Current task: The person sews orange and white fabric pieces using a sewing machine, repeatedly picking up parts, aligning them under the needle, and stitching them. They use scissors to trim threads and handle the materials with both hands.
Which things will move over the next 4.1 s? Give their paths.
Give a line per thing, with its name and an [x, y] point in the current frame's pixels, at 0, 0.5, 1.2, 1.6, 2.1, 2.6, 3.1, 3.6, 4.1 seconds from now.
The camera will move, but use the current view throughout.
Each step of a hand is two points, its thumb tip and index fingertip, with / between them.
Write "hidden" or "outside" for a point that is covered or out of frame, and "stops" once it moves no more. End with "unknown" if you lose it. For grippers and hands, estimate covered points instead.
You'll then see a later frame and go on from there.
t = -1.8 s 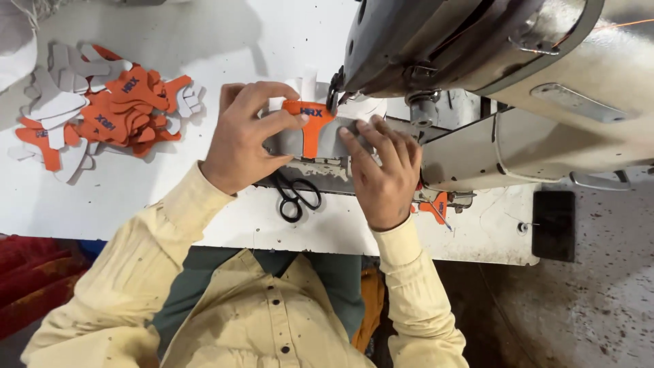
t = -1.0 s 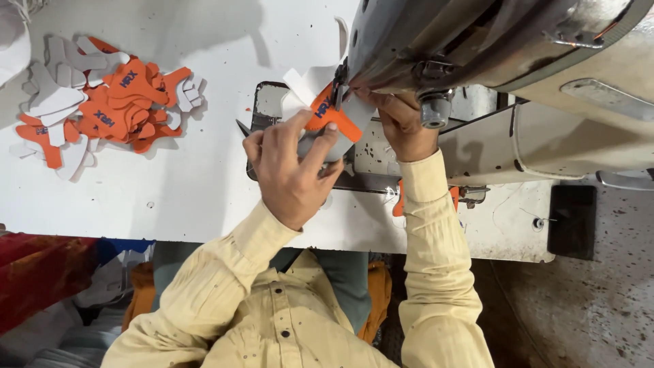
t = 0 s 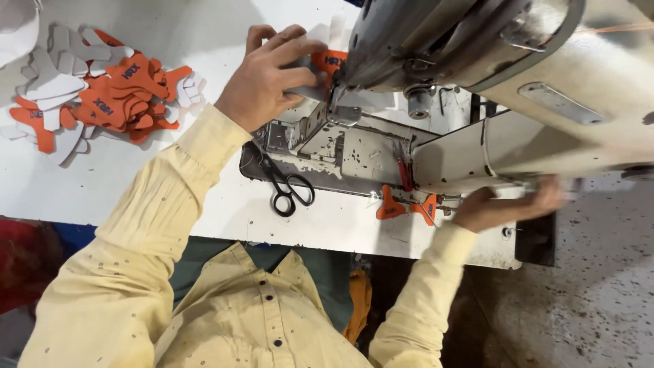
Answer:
grey and white shoe upper with orange patch: [332, 80] [319, 88] stops
grey and white shoe upper: hidden outside [295, 173] [270, 163] [271, 165] [268, 163] stops
left hand: [306, 99]/[311, 85] outside [239, 189]/[221, 166] [301, 197]/[290, 172] [297, 201]/[291, 189] [290, 200]/[279, 203] [290, 201]/[275, 200] [289, 197]/[273, 201] [288, 196]/[271, 201]
right hand: [515, 179]/[561, 180] [429, 231]/[431, 219] [319, 221]/[334, 196] [330, 221]/[326, 187] [332, 195]/[319, 182] [320, 199]/[312, 184] [325, 195]/[311, 185] [329, 202]/[309, 190] [309, 201]/[312, 190]

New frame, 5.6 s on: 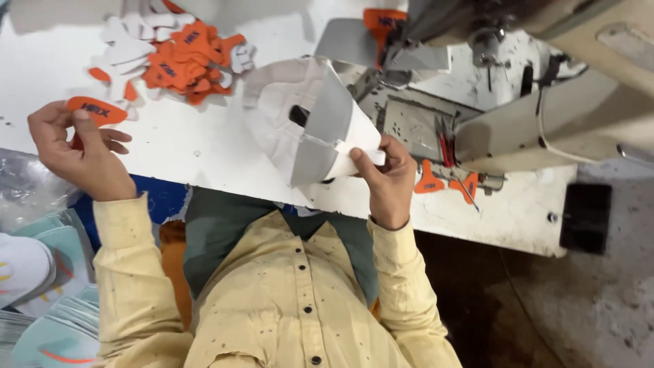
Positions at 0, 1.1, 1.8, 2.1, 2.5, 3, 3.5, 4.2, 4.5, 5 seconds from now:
grey and white shoe upper: [312, 121] [319, 112] [317, 109] [317, 108] [314, 110] [310, 112] [306, 110] [356, 205] [390, 203] [390, 91]
orange HRX heel patch: [94, 114] [310, 142] [333, 140] [332, 141] [332, 143] [331, 145] [329, 152] [357, 236] [375, 216] [378, 93]
left hand: [71, 108]/[63, 100] [304, 144]/[296, 140] [332, 141]/[327, 144] [330, 144]/[325, 145] [331, 144]/[319, 148] [325, 147]/[300, 115] [326, 156]/[323, 148] [353, 244]/[362, 202] [373, 221]/[371, 184] [379, 96]/[374, 44]
right hand: [356, 150]/[361, 143] [354, 144]/[360, 136] [353, 144]/[359, 139] [353, 145]/[359, 139] [352, 146]/[357, 136] [345, 148]/[355, 141] [343, 156]/[352, 144] [393, 241]/[378, 213] [423, 244]/[390, 199] [422, 123]/[396, 72]

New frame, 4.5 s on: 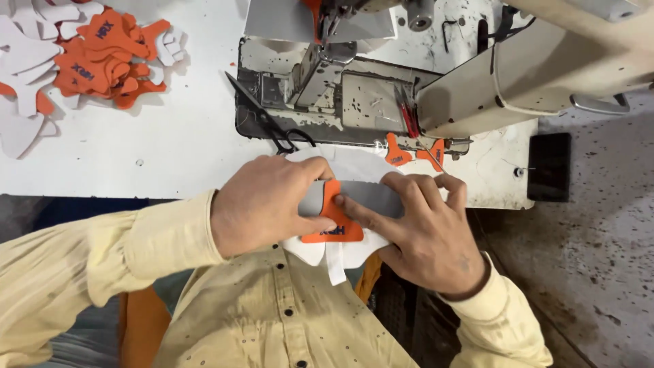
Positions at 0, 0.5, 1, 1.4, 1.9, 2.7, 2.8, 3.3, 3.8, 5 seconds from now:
grey and white shoe upper: [345, 204] [328, 93] [325, 82] [332, 71] [323, 68] [334, 51] [334, 52] [309, 55] [303, 55] [312, 70]
orange HRX heel patch: [332, 221] [318, 90] [315, 78] [316, 73] [317, 60] [312, 31] [311, 30] [305, 28] [302, 25] [308, 60]
left hand: [329, 227]/[324, 187] [318, 91]/[303, 33] [310, 74]/[297, 10] [298, 71]/[290, 10] [306, 42]/outside [318, 18]/outside [315, 14]/outside [296, 24]/outside [290, 25]/outside [311, 64]/[287, 45]
right hand: [387, 241]/[343, 203] [369, 113]/[330, 63] [375, 92]/[330, 44] [369, 104]/[345, 68] [374, 87]/[341, 53] [325, 95]/[326, 44] [326, 95]/[324, 41] [363, 74]/[337, 32] [377, 75]/[339, 36] [337, 13]/outside

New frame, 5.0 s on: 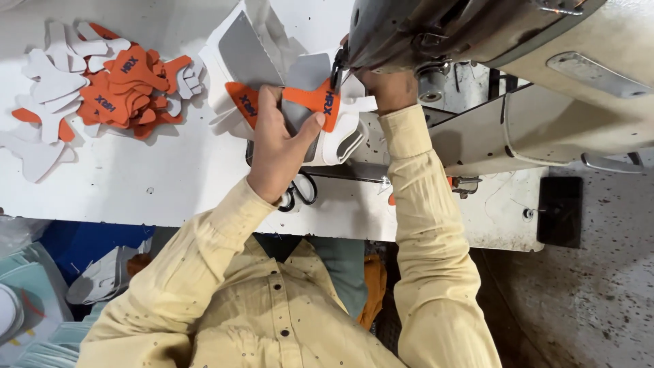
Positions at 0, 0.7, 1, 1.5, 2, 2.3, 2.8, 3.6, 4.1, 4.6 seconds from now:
grey and white shoe upper with orange patch: [243, 77] [243, 77] [243, 77] [226, 67] [214, 83] [200, 63] hidden hidden hidden hidden
grey and white shoe upper: [322, 107] [323, 101] [318, 111] [318, 111] [318, 111] [318, 111] [321, 101] [326, 94] [327, 102] [328, 105]
orange HRX heel patch: [319, 100] [318, 83] [312, 93] [312, 93] [312, 93] [312, 93] [320, 85] [324, 55] [318, 61] [315, 65]
black scissors: [298, 186] [298, 186] [280, 199] [283, 193] [275, 152] [275, 167] [281, 181] stops
left hand: [321, 115]/[299, 96] [319, 100]/[297, 85] [286, 131]/[260, 108] [207, 95]/[187, 89] [210, 115]/[194, 112] [170, 86]/[151, 77] [326, 96]/[326, 81] [329, 65]/[332, 55] [326, 76]/[320, 58] [289, 66]/[279, 25]
right hand: [349, 55]/[346, 41] [316, 196]/[313, 183] [283, 206]/[288, 177] [270, 226]/[281, 211] [253, 185]/[271, 180] [262, 190]/[278, 184] [330, 161]/[340, 135] [354, 141]/[350, 109] [361, 136]/[360, 108] [361, 135]/[359, 109]

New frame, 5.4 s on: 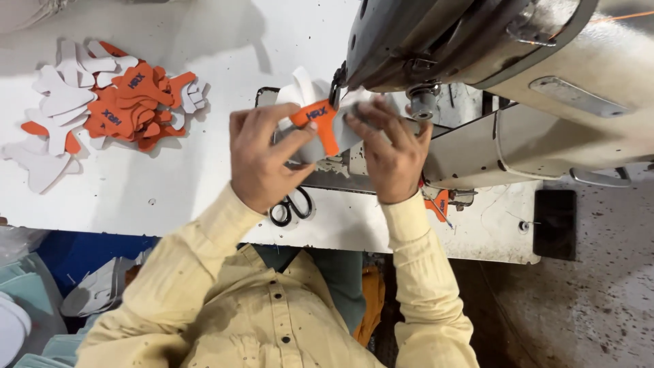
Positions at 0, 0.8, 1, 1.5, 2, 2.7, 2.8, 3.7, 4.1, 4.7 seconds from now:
grey and white shoe upper: [325, 123] [335, 101] [334, 93] [327, 97] [319, 101] stops
orange HRX heel patch: [320, 119] [330, 93] [329, 86] [322, 87] [318, 95] stops
pile of orange and white patches: [108, 102] [108, 102] [108, 102] [108, 102] [147, 113] [177, 164] [178, 165] [174, 171] [185, 165] [172, 155]
stack of grey shoe uppers: [36, 10] [36, 10] [36, 10] [36, 10] [36, 10] [36, 10] [36, 10] [28, 64] outside hidden
left hand: [313, 164]/[312, 131] [315, 134]/[322, 105] [304, 126]/[312, 102] [296, 123]/[307, 102] [63, 136]/[6, 118] [76, 98]/[62, 72] [48, 58]/[35, 29] [62, 58]/[57, 49] [196, 39]/[189, 15] unknown
right hand: [366, 125]/[352, 117] [365, 110]/[363, 115] [374, 123]/[367, 108] [531, 186]/[579, 191] [243, 259]/[242, 223] [174, 238]/[165, 197] [173, 243]/[164, 205] [168, 249]/[158, 218] [166, 238]/[159, 204] [182, 229]/[175, 205]

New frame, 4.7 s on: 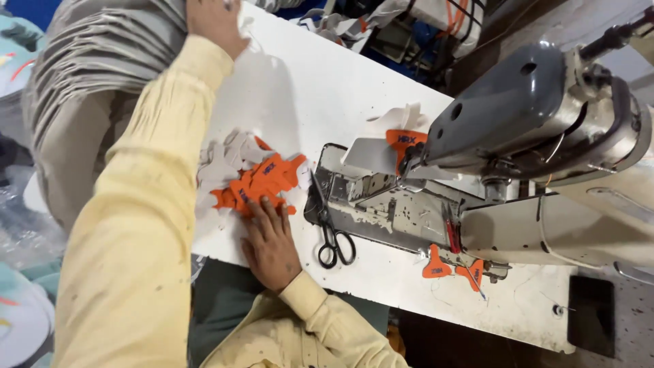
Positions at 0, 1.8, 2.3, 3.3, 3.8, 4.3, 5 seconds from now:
pile of orange and white patches: [250, 176] [235, 172] stops
right hand: [244, 241]/[244, 218] [335, 245]/[341, 227] [362, 273]/[386, 234] [386, 263]/[376, 246] [380, 264]/[374, 245] [385, 267]/[371, 247] [377, 264]/[380, 253]

